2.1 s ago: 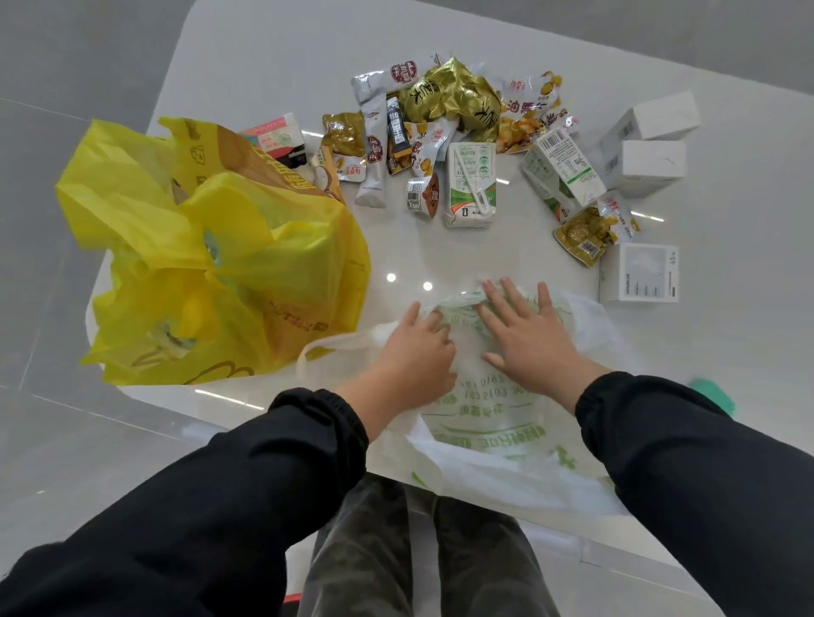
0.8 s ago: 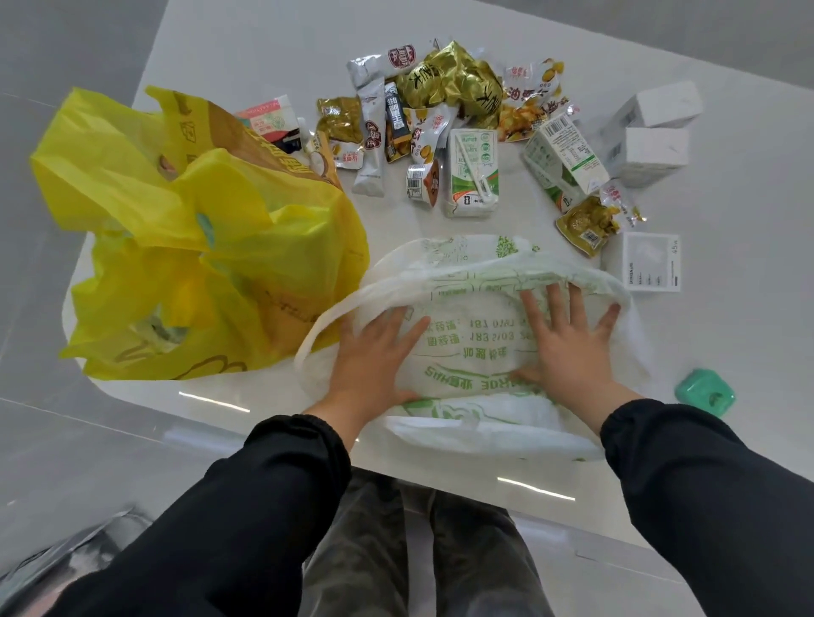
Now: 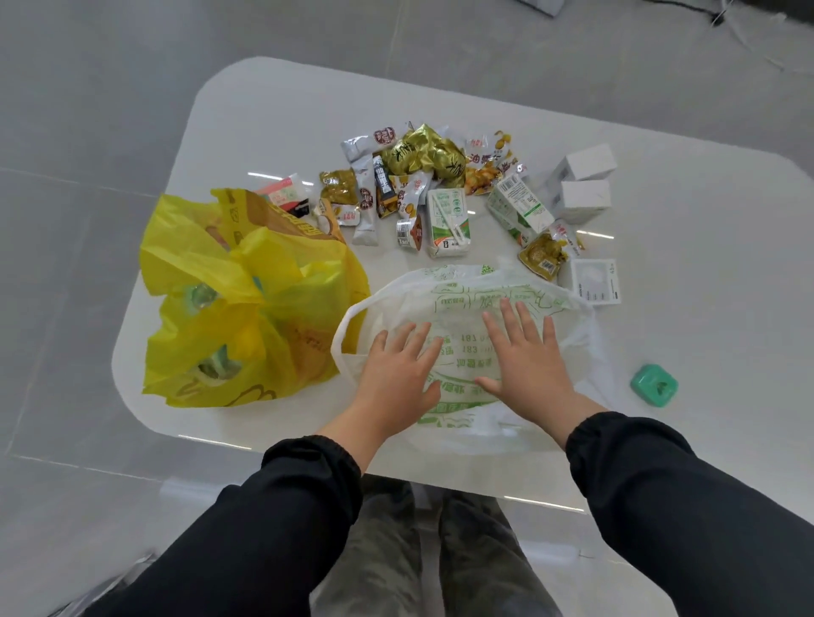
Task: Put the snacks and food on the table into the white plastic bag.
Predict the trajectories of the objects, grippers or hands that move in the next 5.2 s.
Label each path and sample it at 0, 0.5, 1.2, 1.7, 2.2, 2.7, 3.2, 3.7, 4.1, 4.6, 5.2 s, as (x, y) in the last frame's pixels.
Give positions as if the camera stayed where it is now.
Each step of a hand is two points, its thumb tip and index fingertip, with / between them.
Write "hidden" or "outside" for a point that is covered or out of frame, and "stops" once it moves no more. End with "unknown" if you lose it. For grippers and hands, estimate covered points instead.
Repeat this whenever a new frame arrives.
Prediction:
white plastic bag with green print: (466, 359) (480, 368) (480, 368) (480, 368) (480, 368) (472, 379) (478, 385) (472, 375) (497, 370) stops
small golden-brown snack packet: (548, 252) (548, 252) (548, 252) (541, 252) (548, 251) (478, 330) (464, 338) stops
left hand: (441, 376)/(440, 329) (491, 343)/(492, 282) (515, 280)/(495, 237) (479, 252)/(459, 216) (465, 275)/(453, 230) (406, 316)/(399, 268) (380, 321)/(377, 292) (427, 348)/(407, 305) (443, 281)/(429, 237) (464, 225)/(437, 186) (469, 233)/(422, 190)
right hand: (471, 371)/(488, 302) (521, 325)/(548, 273) (578, 261)/(590, 230) (548, 259)/(560, 234) (564, 252)/(569, 236) (492, 333)/(488, 308) (519, 295)/(521, 298) (486, 314)/(484, 272) (489, 275)/(491, 237) (517, 210)/(527, 180) (509, 211)/(518, 191)

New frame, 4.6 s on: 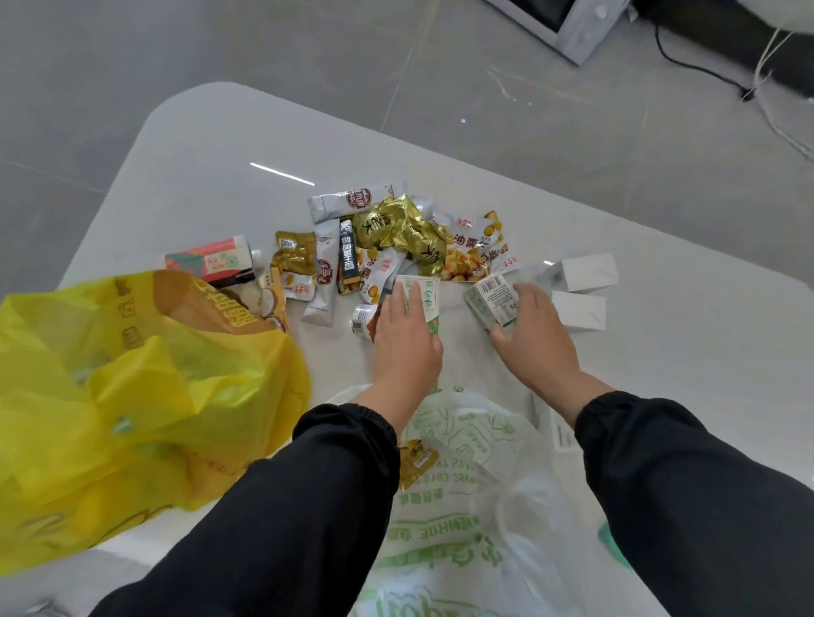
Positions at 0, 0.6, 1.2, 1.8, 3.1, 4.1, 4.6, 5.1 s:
yellow plastic bag: (140, 407) (140, 407) (140, 407) (140, 407) (140, 407) (140, 393) (83, 433) (80, 475)
green and white milk carton with straw: (418, 303) (420, 305) (416, 316) (381, 508) (373, 505) stops
green and white milk carton with barcode: (496, 303) (490, 301) (498, 310) (474, 505) (459, 512) stops
cream coconut snack pouch: (262, 298) (262, 298) (262, 298) (262, 298) (262, 298) (262, 298) (262, 298) (241, 311)
left hand: (431, 328)/(406, 277) (439, 330)/(391, 273) (426, 354)/(387, 275) (405, 553)/(355, 491) (375, 511)/(358, 448) (237, 337)/(229, 290) (174, 353)/(166, 324) (191, 291)/(179, 241)
right hand: (495, 322)/(513, 285) (488, 312)/(503, 288) (496, 333)/(513, 309) (475, 519)/(491, 504) (439, 497)/(462, 435) (251, 339)/(282, 332) (190, 376)/(231, 344) (253, 289)/(296, 274)

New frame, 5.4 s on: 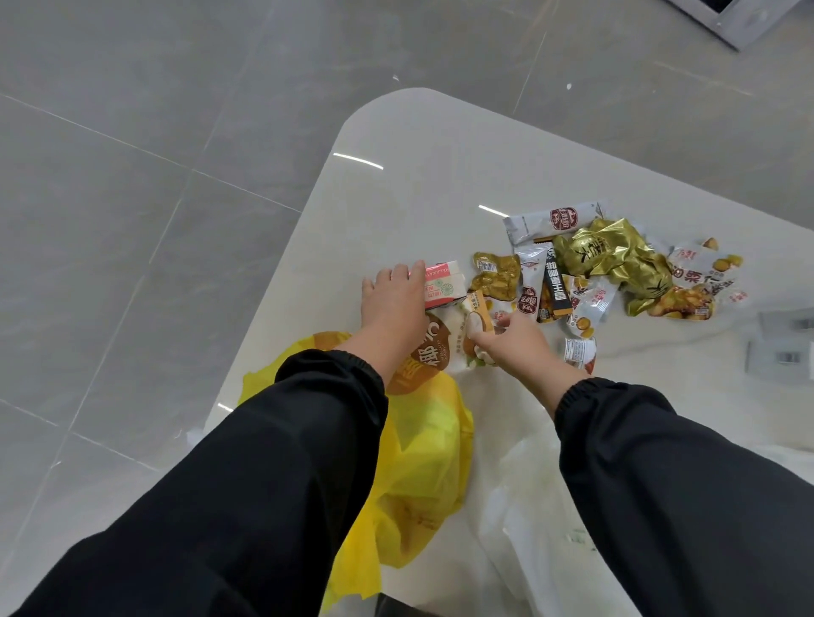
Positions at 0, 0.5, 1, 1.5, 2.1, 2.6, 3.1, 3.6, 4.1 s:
white plastic bag with green print: (547, 528) (547, 528) (547, 528) (547, 528) (547, 528) (547, 528) (547, 528) (582, 506) (591, 499)
pink and navy carton: (430, 285) (435, 280) (555, 280) (767, 466) (657, 525) (565, 490) (586, 480) (587, 499) (590, 503)
cream coconut snack pouch: (445, 337) (456, 341) (605, 339) outside outside (728, 593) (688, 584) (673, 601) (654, 598)
left hand: (421, 306)/(418, 256) (437, 306)/(417, 277) (595, 315)/(544, 288) outside/(777, 490) (704, 576)/(650, 542) (576, 533)/(559, 483) (584, 512)/(593, 459) (641, 528)/(645, 467) (661, 539)/(670, 525)
right hand: (470, 327)/(483, 327) (486, 340)/(486, 333) (651, 366)/(647, 353) outside outside (790, 598)/(781, 615) (742, 561)/(734, 567) (739, 528)/(746, 498) outside

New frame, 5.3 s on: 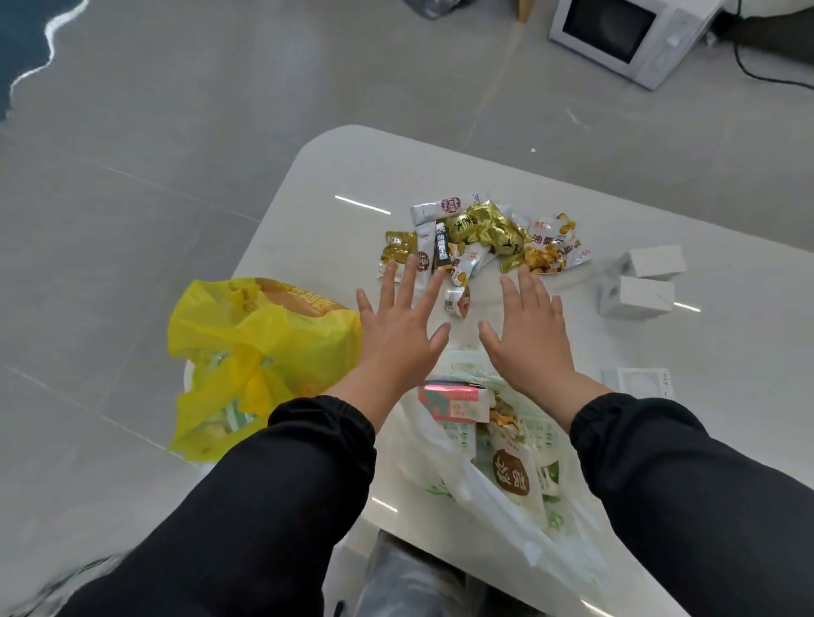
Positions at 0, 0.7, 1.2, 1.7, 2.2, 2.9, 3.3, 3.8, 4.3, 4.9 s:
small golden-brown snack packet: (398, 251) (401, 256) (399, 257) (387, 265) (400, 244) (457, 281) (491, 381) (498, 426) (485, 428) (490, 445)
white and black stick sachets bunch: (432, 251) (433, 256) (433, 259) (424, 261) (447, 246) (515, 267) (566, 342) (578, 417) (545, 427) (536, 437)
left hand: (447, 317)/(439, 262) (390, 266)/(369, 241) (400, 259)/(387, 256) (389, 265)/(380, 266) (406, 245)/(394, 247) (460, 285)/(450, 283) (497, 392)/(485, 393) (481, 443)/(478, 417) (463, 451)/(459, 420) (515, 482)/(493, 461)
right hand: (483, 316)/(507, 272) (426, 249)/(448, 246) (420, 250)/(450, 238) (420, 254)/(427, 255) (442, 241)/(447, 245) (523, 277)/(521, 268) (572, 353)/(573, 354) (578, 430)/(579, 432) (558, 451)/(557, 446) (560, 461)/(555, 430)

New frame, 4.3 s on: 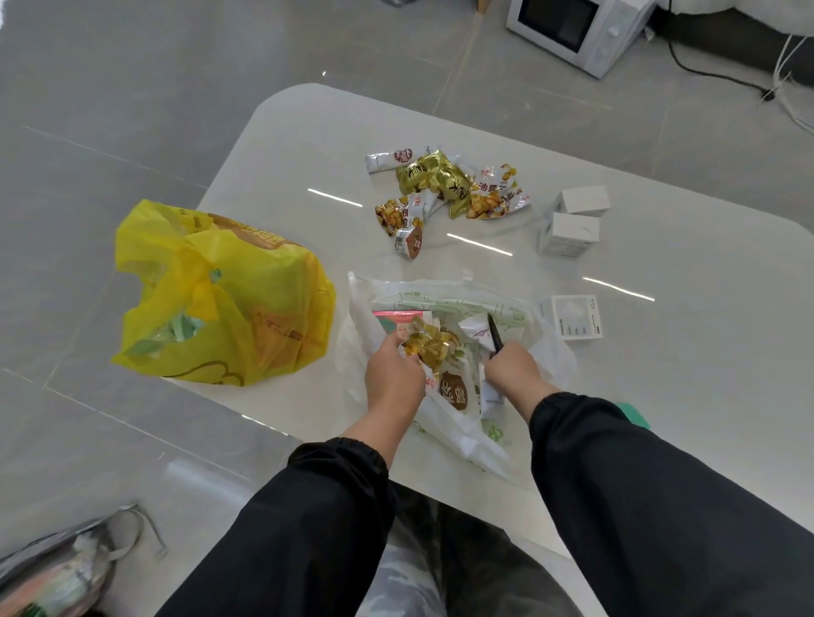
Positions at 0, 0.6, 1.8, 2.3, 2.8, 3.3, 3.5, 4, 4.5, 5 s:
small golden-brown snack packet: (429, 346) (435, 365) (441, 387) stops
shiny gold foil snack packet: (422, 173) (422, 173) (422, 173) (425, 171) (436, 183) (413, 177) (416, 183) (450, 224) (452, 322) (430, 345)
shiny gold foil snack packet: (454, 187) (454, 187) (454, 187) (450, 185) (452, 195) (452, 195) (455, 196) (500, 247) (497, 340) (496, 376)
left hand: (405, 357)/(403, 333) (453, 385)/(436, 374) (399, 211)/(390, 169) (403, 177)/(403, 147) (420, 184)/(416, 160) (408, 180)/(398, 163) (411, 189)/(397, 172) (450, 244)/(426, 213) (469, 342)/(448, 336) (446, 361)/(415, 361)
right hand: (494, 360)/(495, 360) (493, 363)/(491, 341) (441, 217)/(460, 185) (438, 194)/(458, 169) (451, 197)/(458, 174) (445, 190)/(456, 180) (449, 191)/(462, 181) (492, 249)/(509, 224) (489, 347)/(510, 320) (491, 378)/(514, 359)

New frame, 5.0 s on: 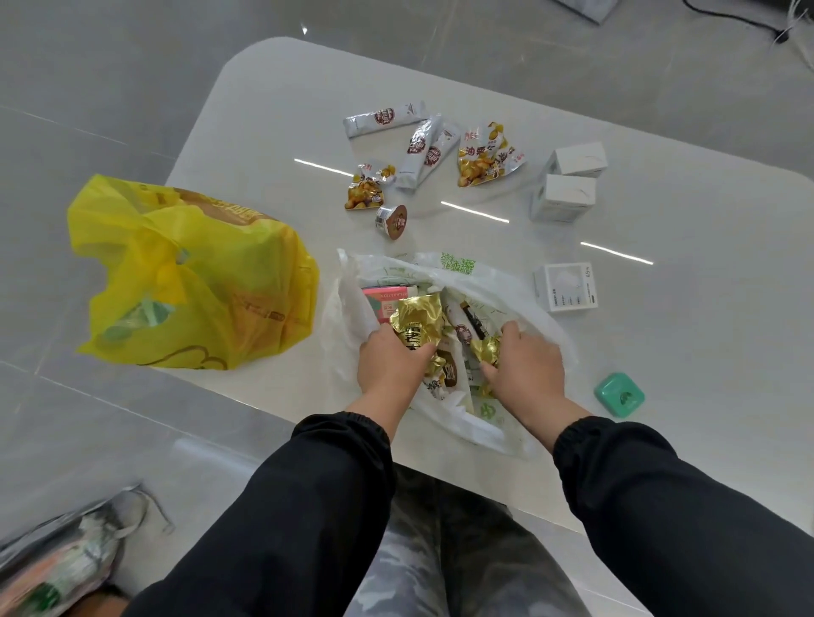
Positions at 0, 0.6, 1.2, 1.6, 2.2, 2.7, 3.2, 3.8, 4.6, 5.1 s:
white plastic bag with green print: (448, 354) (448, 354) (435, 343) (435, 339) (439, 358) stops
shiny gold foil snack packet: (417, 321) (433, 310) (407, 347) (385, 349) (392, 335) stops
shiny gold foil snack packet: (487, 350) (526, 378) stops
white stick sachet with brown logo: (384, 118) (384, 118) (384, 118) (384, 118) (384, 118) (384, 118) (384, 118) (383, 122) (376, 124) (442, 197)
white stick sachet with brown logo: (416, 149) (416, 149) (416, 149) (416, 149) (416, 149) (416, 149) (419, 152) (424, 161) (441, 168) (492, 229)
left hand: (433, 338)/(401, 338) (411, 304)/(380, 284) (301, 316)/(321, 332) (308, 309)/(315, 313) (382, 259)/(369, 198) (378, 212)/(364, 168) (361, 164)/(347, 134) (359, 134)/(361, 135) (354, 141)/(358, 137) (425, 222)/(425, 213)
right hand: (480, 354)/(504, 333) (435, 290)/(439, 301) (420, 328)/(408, 334) (403, 318)/(396, 316) (431, 264)/(435, 227) (412, 209)/(426, 175) (412, 155)/(443, 155) (414, 148)/(453, 146) (436, 161)/(446, 170) (492, 227)/(506, 235)

